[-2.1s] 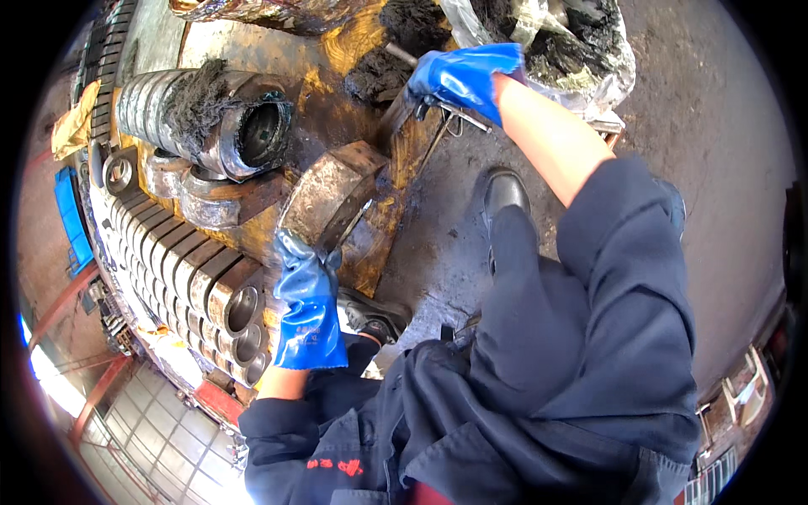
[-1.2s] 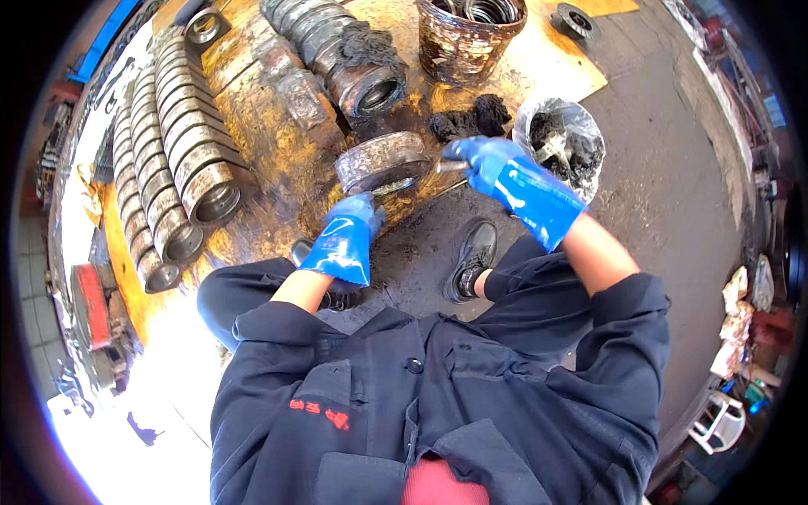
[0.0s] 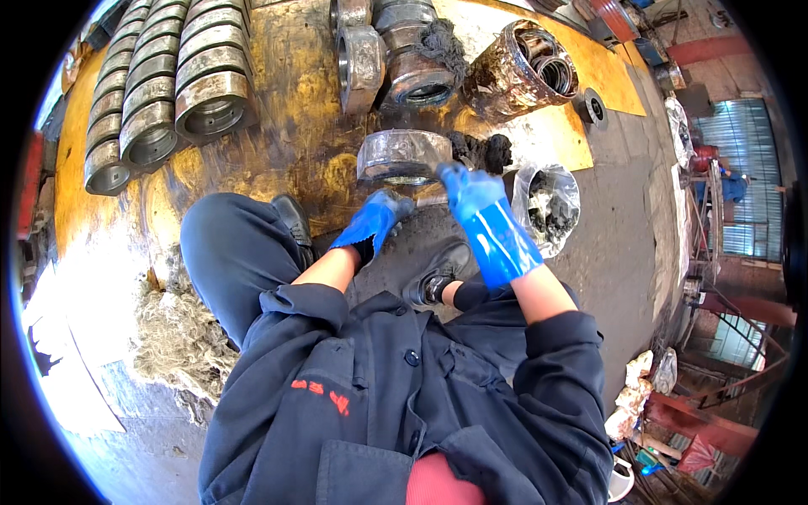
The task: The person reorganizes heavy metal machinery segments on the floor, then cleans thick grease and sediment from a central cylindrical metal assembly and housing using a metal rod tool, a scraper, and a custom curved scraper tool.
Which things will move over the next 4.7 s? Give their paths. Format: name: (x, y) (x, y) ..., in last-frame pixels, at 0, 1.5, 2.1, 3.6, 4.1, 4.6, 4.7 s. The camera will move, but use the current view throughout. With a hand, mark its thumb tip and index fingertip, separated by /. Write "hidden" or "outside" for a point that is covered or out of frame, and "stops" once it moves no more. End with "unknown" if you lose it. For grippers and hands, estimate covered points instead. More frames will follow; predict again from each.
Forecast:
greasy metal bearing housing: (403, 157) (394, 162) (396, 162) (378, 161) (362, 161) stops
flat-blade scraper with crossbar handle: (442, 184) (403, 142) (410, 126) (427, 182) (413, 179) (401, 101) (390, 95)
left hand: (410, 202)/(407, 207) (420, 208)/(422, 193) (432, 204)/(427, 193) (337, 142)/(333, 150) (318, 149)/(312, 156) (374, 114)/(370, 116) (370, 97)/(366, 103)
right hand: (459, 186)/(446, 169) (435, 161)/(421, 150) (431, 130)/(435, 130) (425, 201)/(430, 193) (411, 206)/(415, 194) (398, 133)/(401, 133) (388, 132)/(396, 123)

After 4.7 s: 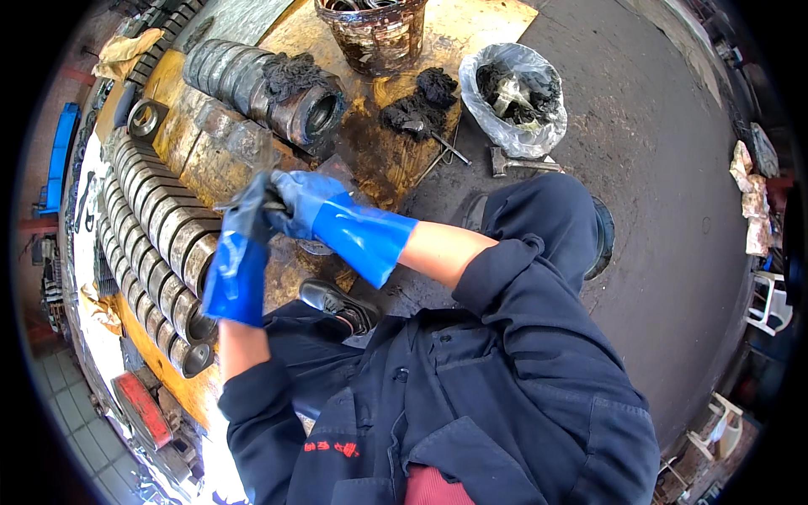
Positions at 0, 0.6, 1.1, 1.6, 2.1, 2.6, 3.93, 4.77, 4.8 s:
flat-blade scraper with crossbar handle: (263, 177) (254, 210) (243, 217) (239, 219) (256, 217) (251, 218) (262, 233) (272, 217) (272, 216)
thin T-handle metal rod: (438, 159) (438, 159) (423, 163) (397, 174) (400, 178) (388, 181) (396, 155) (359, 165) (353, 170)
left hand: (260, 187)/(267, 189) (246, 234)/(247, 242) (237, 243)/(237, 252) (231, 248)/(233, 256) (244, 242)/(245, 247) (245, 242)/(245, 247) (259, 249)/(252, 247) (260, 243)/(251, 244) (261, 241)/(252, 242)
right hand: (274, 215)/(281, 195) (462, 163)/(465, 163) (450, 161)/(454, 163) (401, 177)/(403, 184) (413, 175)/(404, 191) (412, 177)/(406, 189) (422, 155)/(420, 169) (376, 165)/(375, 184) (369, 169)/(369, 187)

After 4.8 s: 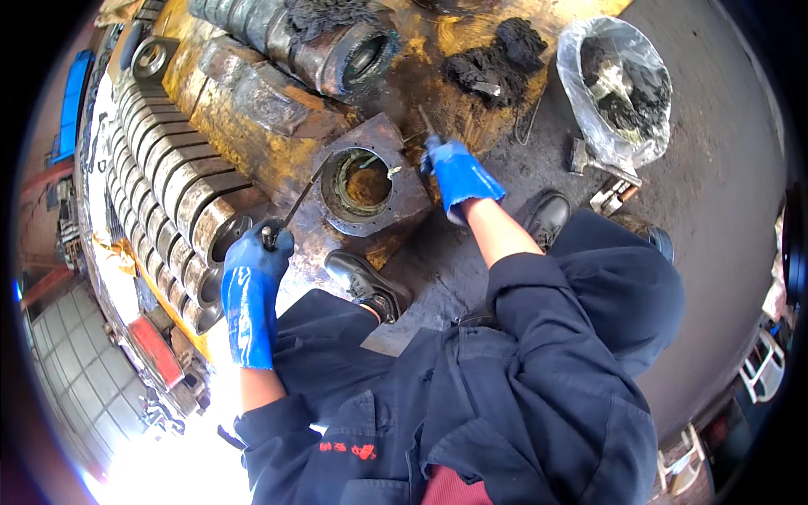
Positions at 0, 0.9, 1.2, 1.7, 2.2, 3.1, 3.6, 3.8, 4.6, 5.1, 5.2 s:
flat-blade scraper with crossbar handle: (299, 198) (295, 227) (297, 223) (296, 217) (291, 185) (481, 167) (448, 183) (446, 186) (429, 159) (411, 159) (412, 155)
thin T-handle metal rod: (410, 139) (419, 136) (420, 137) (447, 125) (492, 143) stops
left hand: (284, 235)/(273, 230) (291, 247)/(283, 238) (295, 243)/(282, 229) (293, 238)/(283, 225) (275, 218)/(289, 218) (302, 194)/(315, 178) (293, 207)/(301, 199) (294, 208)/(303, 200) (293, 201)/(298, 193) (289, 205)/(295, 195) (285, 203)/(293, 194)
right hand: (430, 138)/(426, 158) (439, 134)/(442, 141) (439, 143)/(444, 144) (480, 130)/(476, 128) (417, 151)/(442, 111) (473, 194)/(479, 187) (469, 204)/(467, 192) (468, 209)/(460, 193) (449, 178)/(445, 168) (433, 180)/(430, 164) (434, 178)/(430, 165)

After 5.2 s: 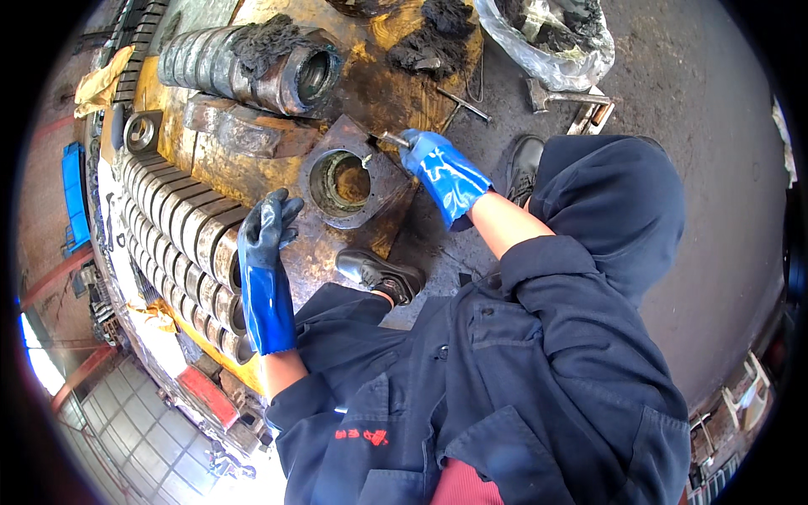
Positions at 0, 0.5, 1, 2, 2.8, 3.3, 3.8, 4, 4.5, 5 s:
flat-blade scraper with crossbar handle: (380, 139) (402, 120) (509, 52) (382, 193) (386, 175) (400, 176) (399, 173) (389, 156) (527, 27) (525, 74)
left hand: (270, 200)/(281, 195) (276, 196)/(285, 191) (274, 196)/(283, 191) (161, 248)/(176, 221) (175, 226)/(189, 214) (168, 221)/(186, 203) (178, 240)/(189, 215) (183, 226)/(197, 203) (207, 209)/(220, 195) (198, 210)/(214, 193)
right hand: (404, 153)/(400, 143) (415, 123)/(412, 126) (515, 73)/(499, 64) (406, 206)/(393, 199) (422, 178)/(407, 168) (443, 192)/(430, 179) (441, 193)/(419, 175) (430, 169)/(409, 151) (525, 44)/(518, 43) (519, 92)/(508, 88)

